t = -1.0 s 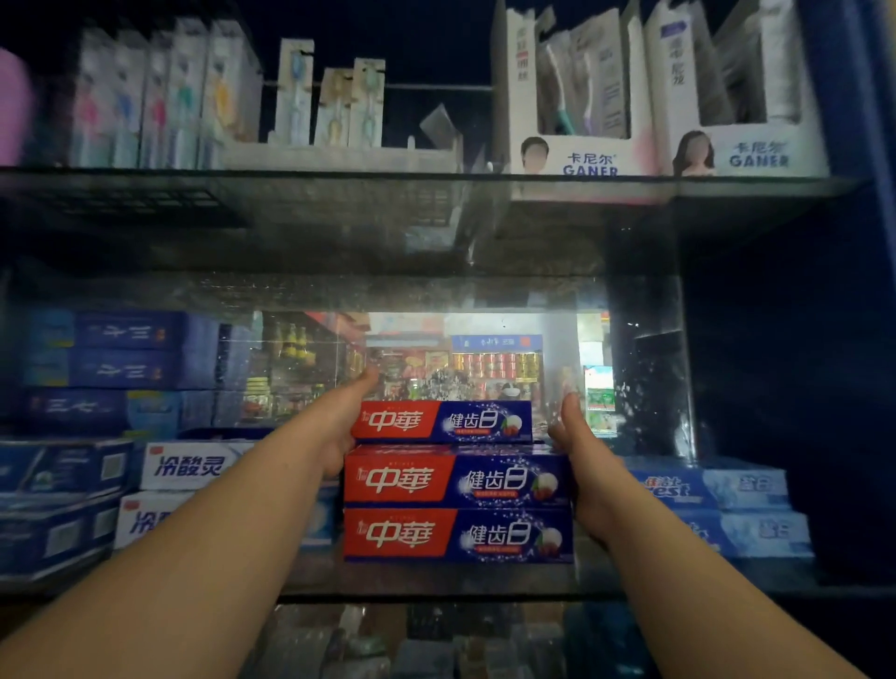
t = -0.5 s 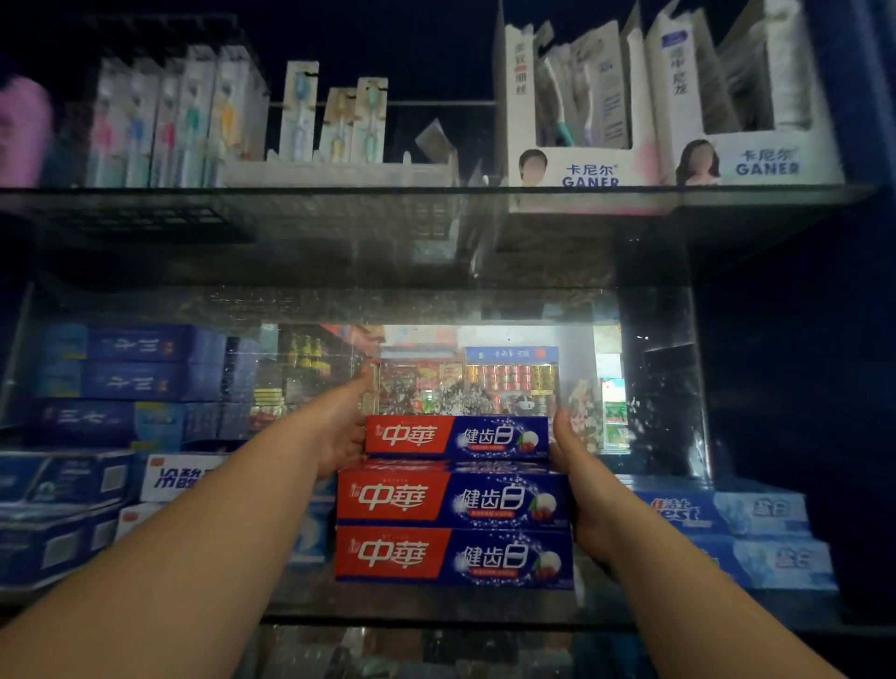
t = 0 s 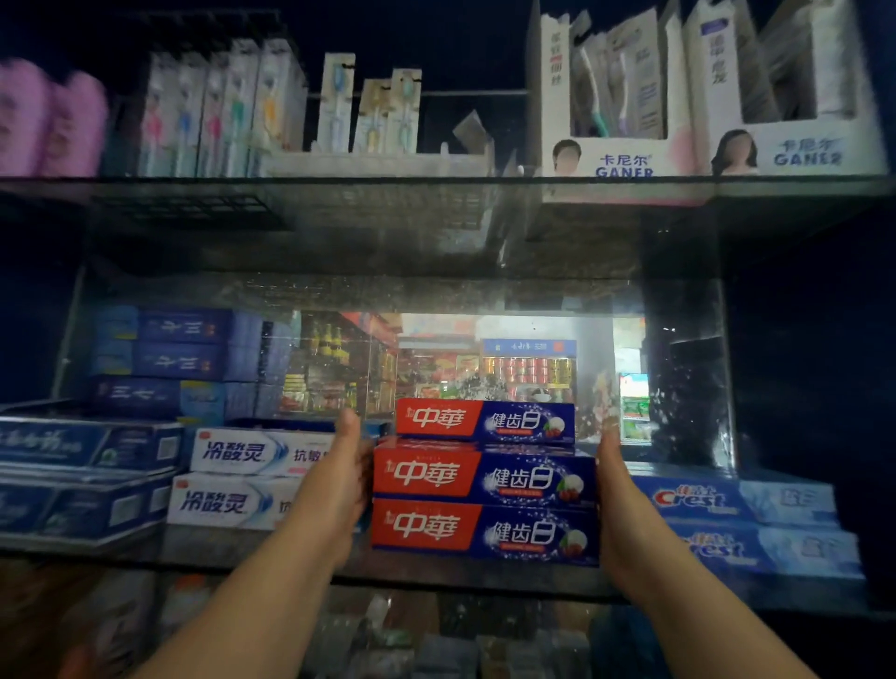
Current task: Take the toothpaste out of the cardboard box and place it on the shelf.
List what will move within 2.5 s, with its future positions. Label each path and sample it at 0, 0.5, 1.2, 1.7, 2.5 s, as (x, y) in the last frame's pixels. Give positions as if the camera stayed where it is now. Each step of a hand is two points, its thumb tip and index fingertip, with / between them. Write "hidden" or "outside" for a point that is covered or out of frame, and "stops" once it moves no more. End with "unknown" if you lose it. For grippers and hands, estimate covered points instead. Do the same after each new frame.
left hand: (358, 413)/(400, 448) (373, 389)/(434, 450) (380, 391)/(437, 455) (385, 393)/(436, 454) (366, 411)/(418, 455)
right hand: (603, 429)/(542, 462) (597, 423)/(542, 467) (601, 413)/(541, 457) (600, 411)/(542, 454) (604, 424)/(545, 466)

